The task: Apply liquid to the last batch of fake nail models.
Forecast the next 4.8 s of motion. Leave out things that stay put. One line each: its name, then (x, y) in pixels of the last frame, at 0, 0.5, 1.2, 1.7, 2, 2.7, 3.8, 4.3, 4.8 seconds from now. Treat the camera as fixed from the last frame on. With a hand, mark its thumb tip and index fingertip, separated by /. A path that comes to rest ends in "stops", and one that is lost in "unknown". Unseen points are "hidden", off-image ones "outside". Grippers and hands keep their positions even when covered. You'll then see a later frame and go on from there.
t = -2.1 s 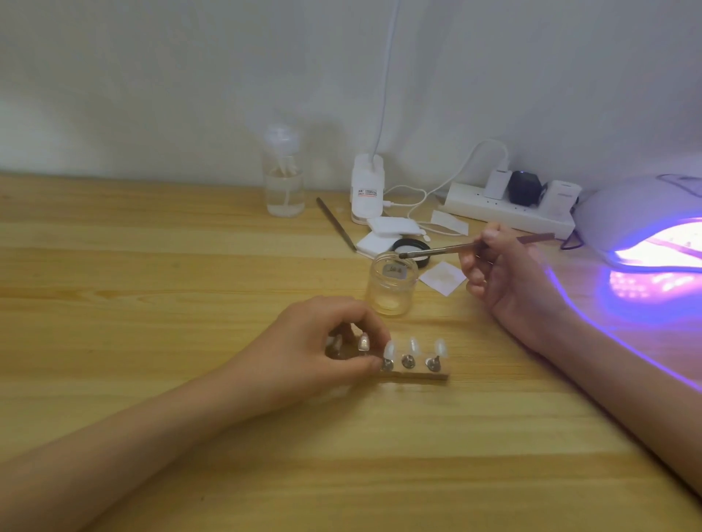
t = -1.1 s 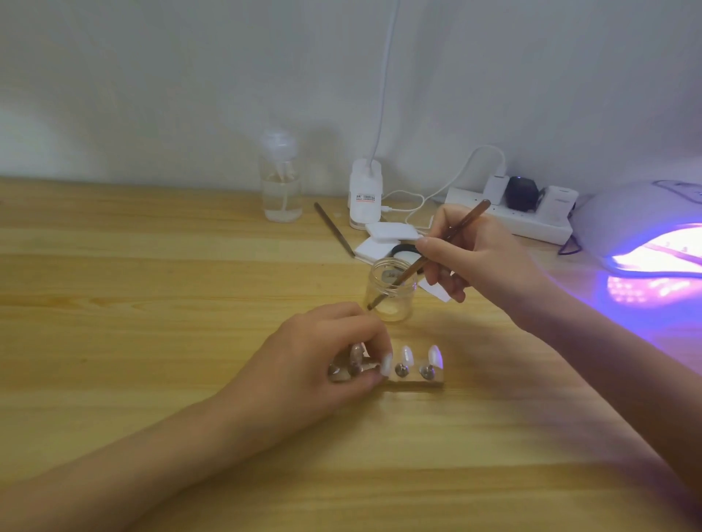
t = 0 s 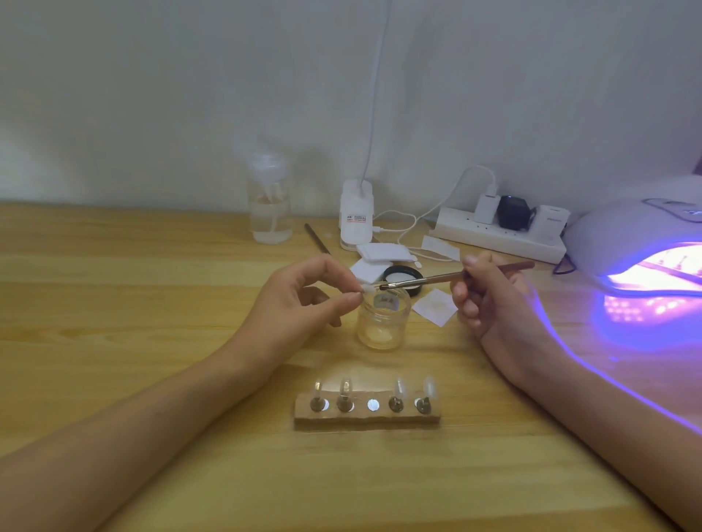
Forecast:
left hand: (364, 297)/(359, 295) (359, 303)/(356, 299) (359, 304)/(354, 303) (360, 305)/(353, 303) (361, 305)/(352, 303) (360, 306)/(352, 304) (363, 310)/(355, 306) (366, 312)/(354, 308) (368, 313)/(355, 309)

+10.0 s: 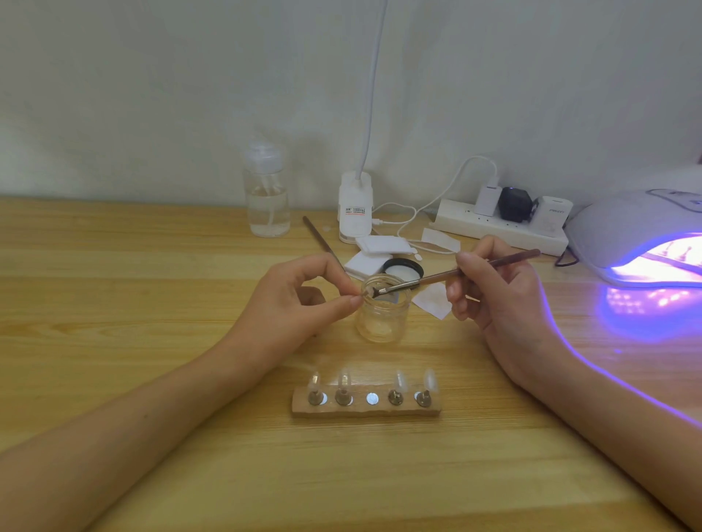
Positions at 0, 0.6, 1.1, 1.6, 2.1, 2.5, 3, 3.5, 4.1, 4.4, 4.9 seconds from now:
brown-handled nail brush: (455, 272) (457, 268) (455, 272) (452, 271) (459, 270) (456, 274) (493, 255) (508, 268) (497, 272) stops
clear fake nail on a metal peg: (367, 291) (367, 290) (368, 291) (368, 290) (368, 290) (366, 290) (367, 291) (358, 276) (380, 353) (366, 359) (375, 388)
left hand: (362, 303)/(349, 301) (361, 301)/(350, 298) (362, 298)/(354, 297) (362, 299)/(356, 298) (362, 299)/(349, 300) (363, 299)/(350, 300) (362, 300)/(351, 299) (353, 283)/(349, 282) (372, 366)/(375, 359) (378, 365)/(376, 366) (379, 400)/(376, 396)
right hand: (452, 249)/(471, 273) (459, 246)/(479, 269) (457, 251)/(471, 272) (455, 249)/(472, 271) (459, 248)/(478, 272) (456, 252)/(471, 274) (493, 241)/(506, 254) (509, 259)/(517, 258) (495, 261)/(501, 263) stops

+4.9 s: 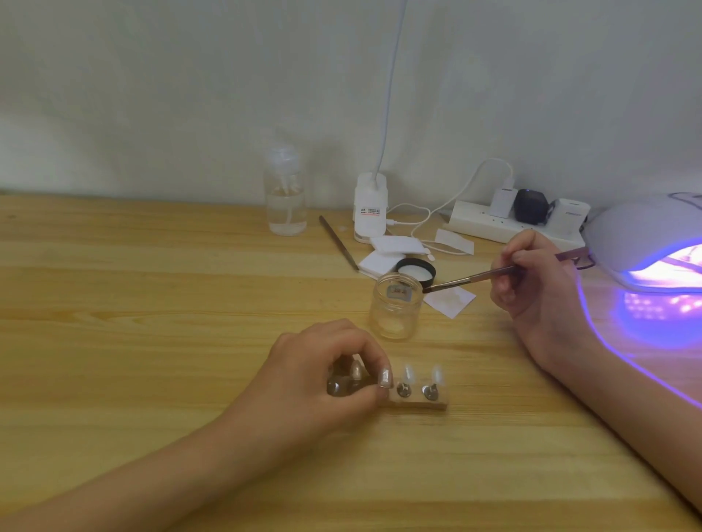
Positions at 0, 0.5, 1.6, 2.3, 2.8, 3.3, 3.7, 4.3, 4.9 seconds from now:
brown-handled nail brush: (506, 271) (503, 269) (475, 254) (472, 264) (467, 268) (464, 270) (462, 266) (457, 268) (464, 267)
clear fake nail on a metal peg: (405, 384) (405, 384) (386, 277) (379, 280) (379, 286) stops
left hand: (389, 392)/(385, 388) (372, 390)/(374, 390) (398, 286)/(386, 286) (371, 288)/(366, 286) (373, 294)/(366, 291) stops
right hand: (507, 259)/(510, 260) (505, 259)/(504, 261) (468, 234)/(479, 256) (481, 240)/(489, 263) (477, 246)/(483, 269) (475, 246)/(478, 269) (475, 244)/(477, 267) (472, 246)/(470, 268) (478, 245)/(475, 267)

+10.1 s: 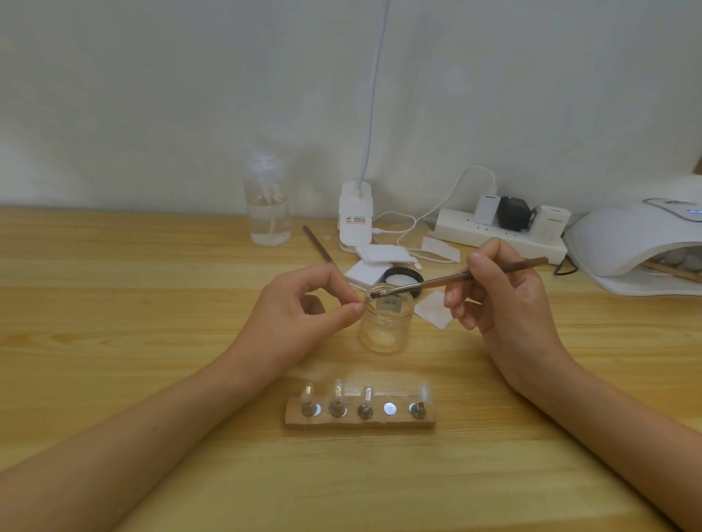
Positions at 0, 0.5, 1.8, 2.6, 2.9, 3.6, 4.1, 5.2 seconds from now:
brown-handled nail brush: (458, 277) (493, 273) (459, 284) (467, 282) (471, 282) (469, 280) (466, 282) (441, 275)
clear fake nail on a metal peg: (370, 298) (369, 299) (369, 300) (369, 299) (370, 300) (417, 383) (395, 397) (392, 401)
clear fake nail on a metal peg: (420, 404) (420, 404) (420, 404) (420, 404) (420, 404) (420, 404) (420, 404) (346, 265)
left hand: (362, 306)/(352, 310) (362, 306)/(352, 310) (362, 308)/(352, 309) (363, 309)/(353, 310) (364, 309)/(358, 309) (424, 400)/(419, 386) (405, 406)/(401, 395) (357, 277)/(351, 280)
right hand: (471, 252)/(470, 274) (498, 248)/(504, 272) (461, 276)/(462, 285) (472, 278)/(471, 284) (475, 276)/(474, 282) (474, 264)/(472, 271) (469, 264)/(467, 274) (428, 250)/(437, 270)

